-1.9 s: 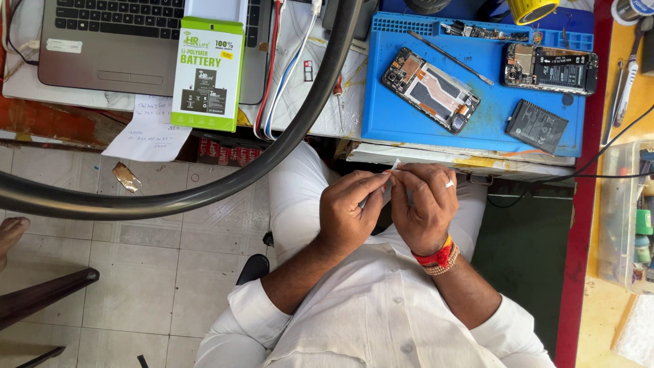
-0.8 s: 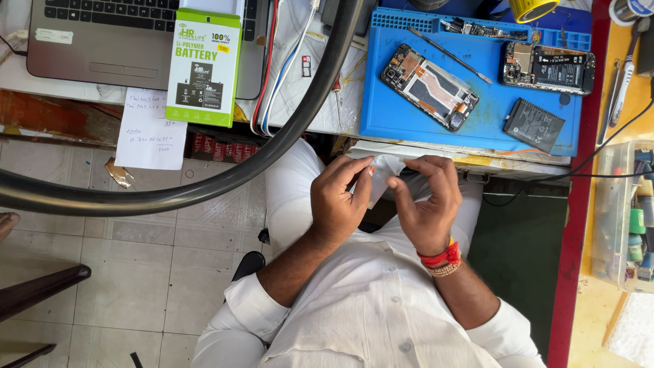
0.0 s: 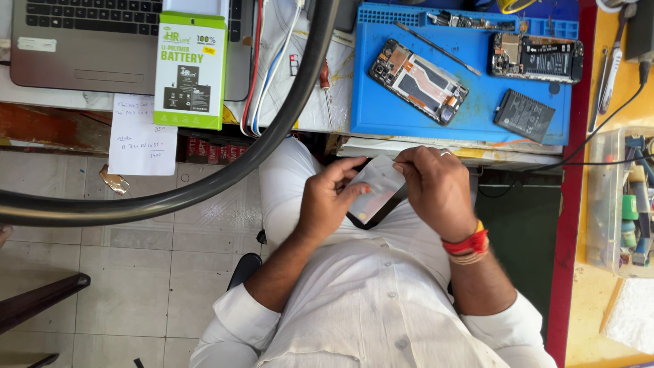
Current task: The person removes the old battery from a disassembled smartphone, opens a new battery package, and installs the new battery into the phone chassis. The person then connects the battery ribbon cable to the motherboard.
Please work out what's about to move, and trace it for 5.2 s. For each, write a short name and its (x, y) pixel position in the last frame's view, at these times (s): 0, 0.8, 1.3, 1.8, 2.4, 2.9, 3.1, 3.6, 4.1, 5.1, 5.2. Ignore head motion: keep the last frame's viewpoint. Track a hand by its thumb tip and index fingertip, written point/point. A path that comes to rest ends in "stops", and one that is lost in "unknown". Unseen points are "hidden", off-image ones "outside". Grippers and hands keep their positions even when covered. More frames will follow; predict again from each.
new black battery with orange label: (374, 192) (367, 185) (358, 179) (355, 184) (356, 189) (389, 151) (357, 120) (340, 86) (325, 54) (414, 149) (411, 150)
translucent plastic battery sleeve: (375, 189) (369, 184) (358, 181) (349, 185) (325, 185) (266, 127) (287, 137) (301, 132) (320, 107) (331, 86) (331, 86)
left hand: (367, 188)/(363, 161) (340, 186)/(339, 172) (326, 173)/(326, 173) (325, 182)/(317, 179) (321, 187)/(300, 161) (271, 151)/(246, 132) (292, 149)/(282, 127) (316, 160)/(306, 130) (322, 120)/(315, 81) (396, 176)/(383, 157) (403, 185)/(388, 156)
right hand: (400, 163)/(404, 163) (402, 179)/(394, 179) (393, 174)/(377, 176) (372, 181)/(360, 175) (366, 187)/(357, 181) (391, 128)/(401, 107) (340, 129)/(347, 100) (324, 72)/(336, 39) (319, 73)/(331, 36) (485, 120)/(400, 71) (464, 124)/(401, 76)

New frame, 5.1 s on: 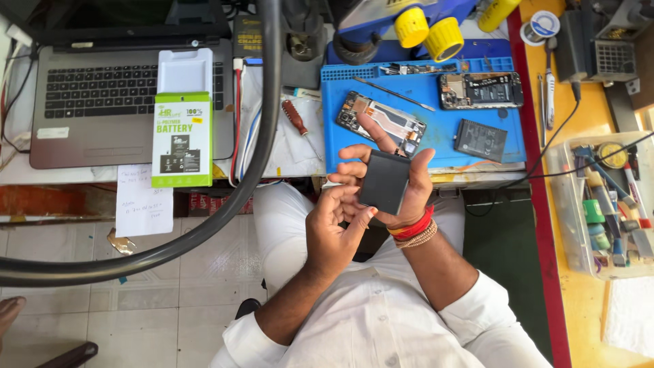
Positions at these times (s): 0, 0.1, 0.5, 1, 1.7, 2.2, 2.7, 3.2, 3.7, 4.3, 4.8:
new black battery with orange label: (384, 182) (381, 183) (369, 181) (358, 170) (432, 103) (388, 112) (388, 124) stops
left hand: (373, 208)/(359, 192) (380, 215)/(363, 191) (372, 204)/(371, 181) (350, 188)/(357, 175) (375, 183)/(370, 161) (382, 172)/(381, 139) (379, 170)/(379, 148) stops
right hand: (438, 150)/(362, 117) (419, 156)/(364, 120) (386, 153)/(383, 125) (391, 167)/(385, 153) (442, 107)/(446, 95) (398, 105)/(397, 98) (395, 116)/(394, 106) (393, 119)/(394, 110) stops

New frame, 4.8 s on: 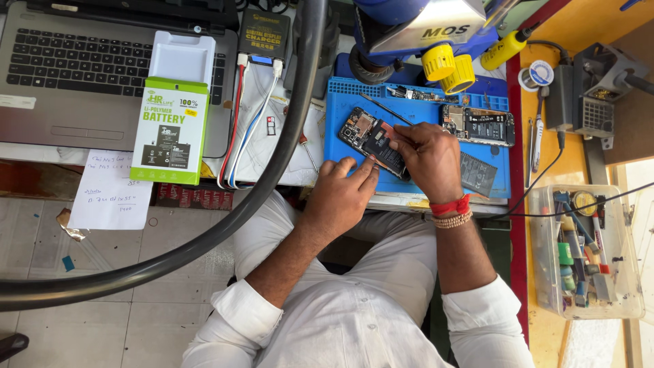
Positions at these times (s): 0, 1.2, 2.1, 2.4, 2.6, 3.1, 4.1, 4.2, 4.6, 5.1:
right hand: (391, 142)/(397, 128) (388, 151)/(390, 134) (374, 139)/(378, 137) (378, 132)/(381, 133) (375, 135)/(381, 139) (374, 138)/(379, 142) (378, 144)/(373, 136) (379, 144)/(372, 137) (380, 148)/(371, 138) (382, 149)/(371, 140)

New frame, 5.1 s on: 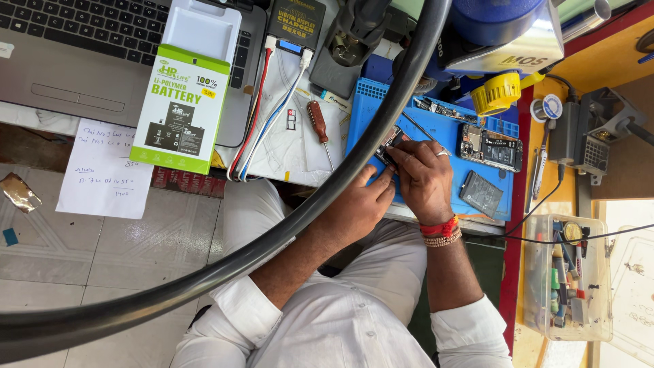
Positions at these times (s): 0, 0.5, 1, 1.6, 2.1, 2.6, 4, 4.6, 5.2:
open phone chassis with copper shielding: (395, 149) (394, 147) (387, 142) (383, 138) (382, 136) (382, 136) (396, 148) stops
right hand: (398, 158)/(390, 148) (397, 159)/(388, 148) (396, 162)/(388, 150) (393, 164)/(391, 149) (391, 167)/(391, 152) (390, 170)/(388, 151) (400, 172)/(392, 160) (398, 156)/(389, 144) (402, 158)/(390, 147)

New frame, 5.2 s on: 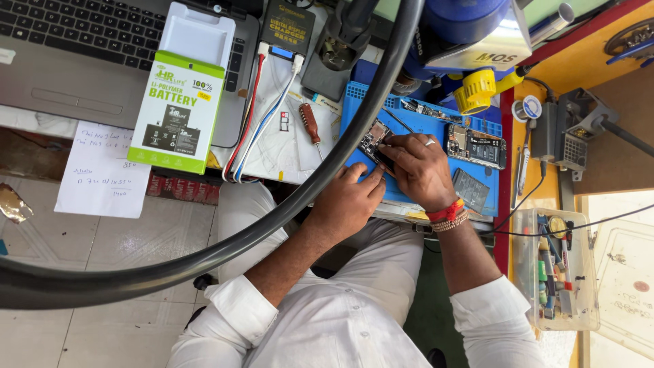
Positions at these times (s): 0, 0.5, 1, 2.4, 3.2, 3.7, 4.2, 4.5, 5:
new black battery with orange label: (384, 153) (385, 153) (386, 153) (379, 195) (372, 241) (368, 242) (369, 245) (369, 240) (365, 244)
open phone chassis with copper shielding: (384, 149) (384, 149) (383, 148) (374, 186) (374, 229) (368, 232) stops
left hand: (377, 192)/(378, 181) (378, 193)/(379, 181) (377, 194)/(379, 180) (366, 197)/(370, 191) (359, 219)/(363, 230) (359, 217)/(361, 226) (360, 220)/(363, 228) (351, 223)/(364, 229) (354, 234)/(361, 234)
right hand: (392, 157)/(380, 147) (388, 165)/(377, 152) (398, 162)/(386, 140) (377, 227)/(429, 192) (388, 227)/(382, 226) (383, 231)/(376, 230) (385, 232)/(378, 231) (386, 228)/(378, 226) (388, 219)/(380, 212)

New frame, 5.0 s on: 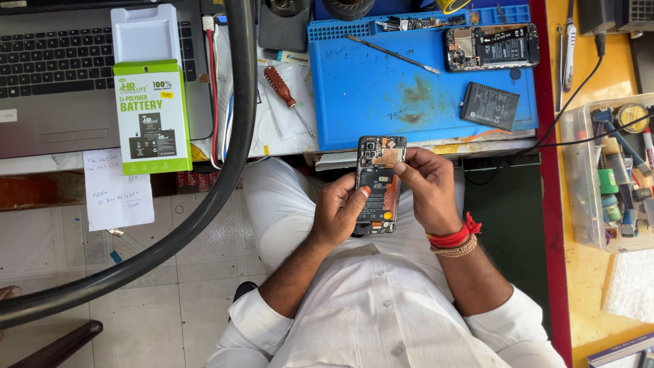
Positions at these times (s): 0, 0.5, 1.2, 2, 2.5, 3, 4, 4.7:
new black battery with orange label: (378, 197) (382, 199) (380, 192) (386, 120) (380, 109) (382, 99) stops
open phone chassis with copper shielding: (379, 185) (383, 188) (380, 179) (377, 114) (371, 106) (374, 97) stops
old dark gray battery: (489, 106) (489, 106) (489, 106) (489, 106) (489, 106) (489, 106) (491, 99) (505, 97)
left hand: (367, 189)/(375, 187) (374, 193)/(373, 195) (371, 183)/(373, 177) (385, 115)/(378, 105) (337, 168)/(329, 153) (305, 193)/(297, 184) (317, 229)/(311, 219) (323, 225)/(319, 210)
right hand: (398, 165)/(389, 159) (393, 164)/(394, 145) (388, 158)/(393, 135) (388, 147)/(415, 91) (387, 134)/(413, 75) (416, 118)/(449, 66) (487, 121)/(502, 81) (381, 131)/(398, 80)

